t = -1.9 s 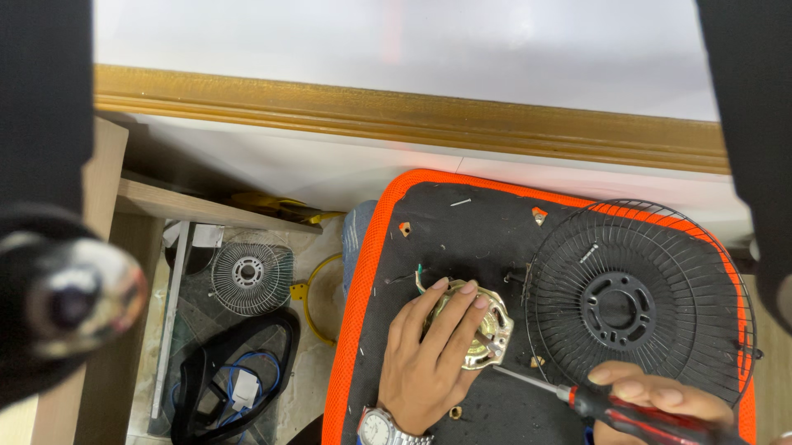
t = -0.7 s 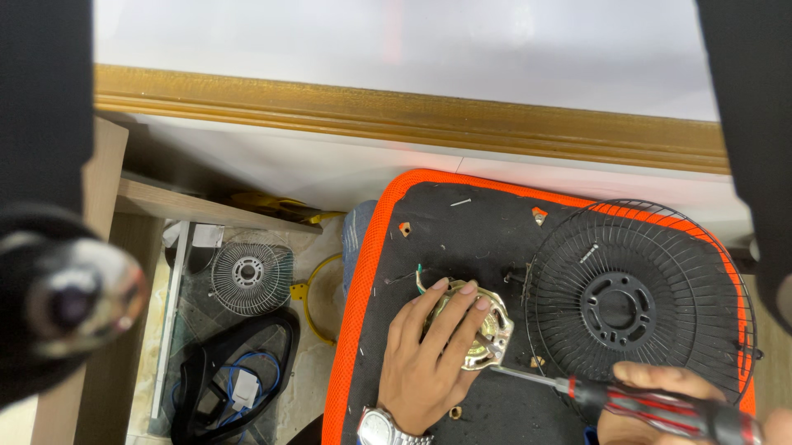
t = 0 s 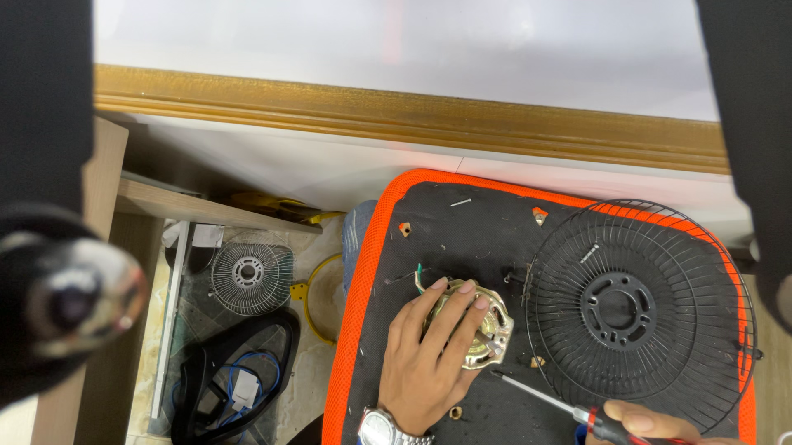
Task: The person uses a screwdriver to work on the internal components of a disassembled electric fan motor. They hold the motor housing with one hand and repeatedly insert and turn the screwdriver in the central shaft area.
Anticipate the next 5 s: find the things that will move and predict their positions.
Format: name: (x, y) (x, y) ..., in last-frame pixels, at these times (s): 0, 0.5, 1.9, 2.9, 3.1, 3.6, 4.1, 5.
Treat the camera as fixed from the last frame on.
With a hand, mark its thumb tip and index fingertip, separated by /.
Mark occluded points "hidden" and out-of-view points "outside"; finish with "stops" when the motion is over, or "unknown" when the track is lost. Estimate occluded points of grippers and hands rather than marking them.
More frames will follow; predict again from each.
right hand: (664, 439)/(645, 424) outside/(681, 437) (673, 444)/(671, 427) outside/(669, 437) outside/(679, 430) outside/(660, 410) outside/(665, 415) outside/(671, 421)

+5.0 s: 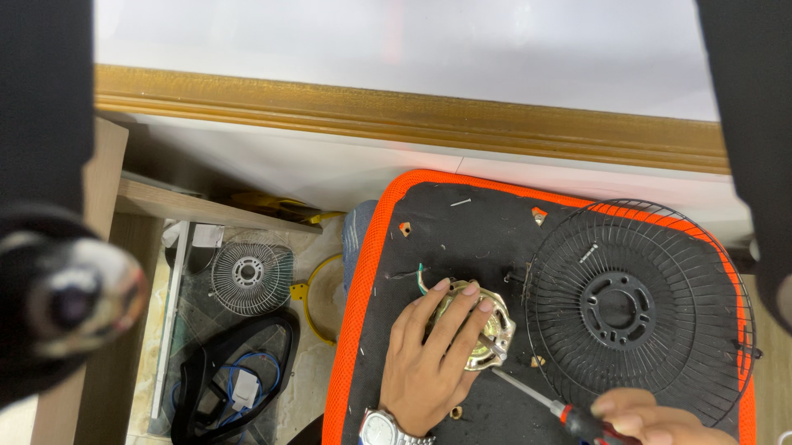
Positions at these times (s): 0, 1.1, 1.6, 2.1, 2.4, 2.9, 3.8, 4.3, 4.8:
red and black screwdriver: (577, 420) (585, 416) (585, 419) (574, 416) (560, 423) (578, 416) (589, 413) (605, 401) (603, 403)
right hand: outside/(670, 419) outside/(673, 423) (675, 435)/(664, 417) outside/(643, 420) outside/(631, 431) (652, 443)/(664, 419) (624, 442)/(647, 421) (669, 429)/(656, 389) (684, 412)/(683, 402)

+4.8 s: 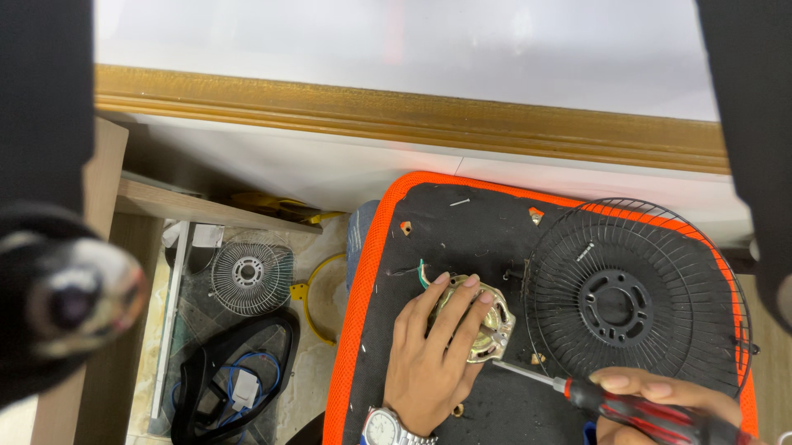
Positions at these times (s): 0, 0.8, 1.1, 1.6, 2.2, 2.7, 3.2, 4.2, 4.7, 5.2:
red and black screwdriver: (601, 400) (584, 407) (572, 411) (572, 415) (573, 411) (534, 399) (587, 413) (577, 420) (571, 420) (571, 417)
left hand: (481, 355)/(486, 295) (480, 364)/(484, 299) (473, 362)/(487, 297) (477, 365)/(487, 297) (473, 361)/(487, 299) (464, 369)/(487, 300) (470, 365)/(485, 300) (475, 362)/(489, 298) unknown
right hand: (681, 410)/(680, 399) (635, 435)/(650, 406) outside/(649, 421) outside/(710, 444) outside/(639, 414) (622, 420)/(583, 387) outside/(690, 426) outside/(632, 421) (635, 435)/(627, 411) outside/(666, 444)

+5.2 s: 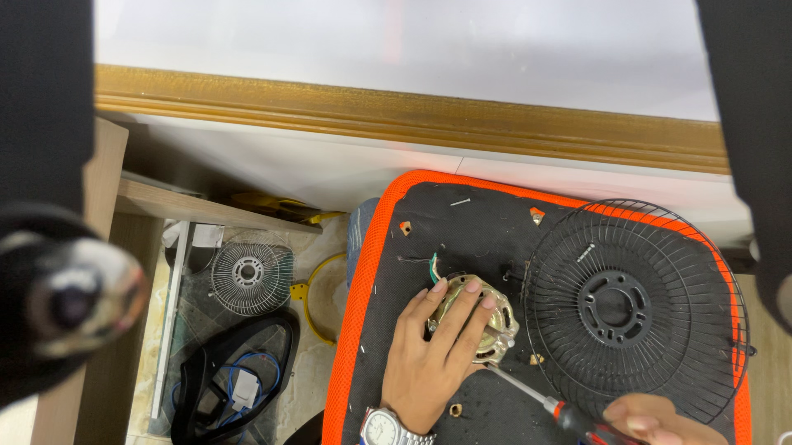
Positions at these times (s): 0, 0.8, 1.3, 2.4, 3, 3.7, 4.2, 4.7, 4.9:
left hand: (492, 361)/(489, 299) (476, 360)/(485, 297) (470, 347)/(485, 298) (472, 354)/(488, 298) (473, 353)/(481, 303) (460, 360)/(480, 310) stops
right hand: outside/(666, 444) (620, 441)/(632, 415) outside/(638, 423) outside/(646, 432) outside/(641, 417) outside/(650, 434) outside/(671, 421) (639, 444)/(647, 413) outside/(660, 414)

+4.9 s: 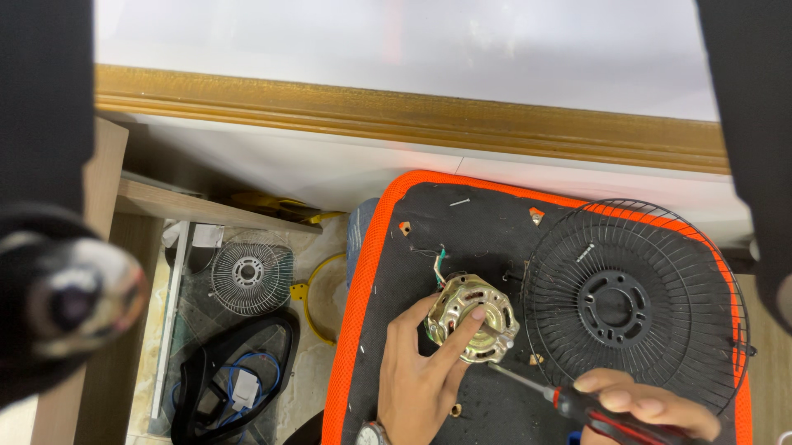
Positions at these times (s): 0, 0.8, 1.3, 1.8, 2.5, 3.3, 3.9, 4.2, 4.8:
right hand: outside/(659, 416) outside/(656, 422) (637, 444)/(646, 416) outside/(656, 415) (677, 443)/(670, 406) (679, 436)/(660, 399) (673, 424)/(665, 392) outside/(664, 418) outside/(652, 429)

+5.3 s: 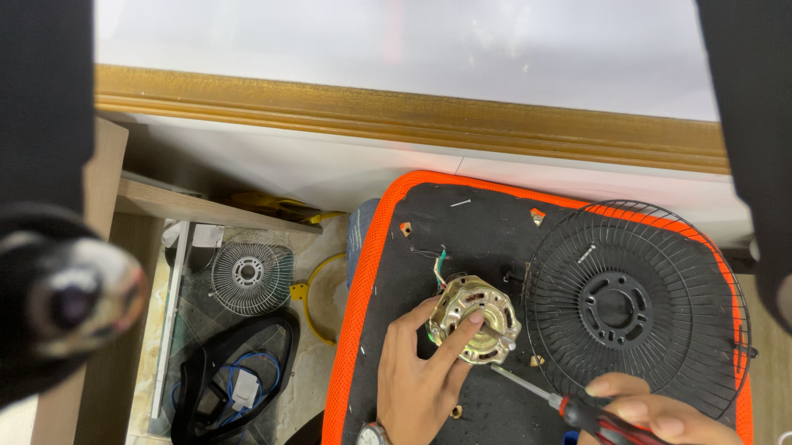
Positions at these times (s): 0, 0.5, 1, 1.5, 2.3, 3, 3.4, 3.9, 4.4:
red and black screwdriver: (580, 413) (577, 414) (578, 410) (569, 417) (578, 411) (564, 420) (570, 415) (562, 422) (573, 416)
right hand: (680, 438)/(667, 425) outside/(671, 430) outside/(670, 420) outside/(661, 416) outside/(669, 409) outside/(658, 434) outside/(665, 440) outside/(664, 429) outside/(682, 429)

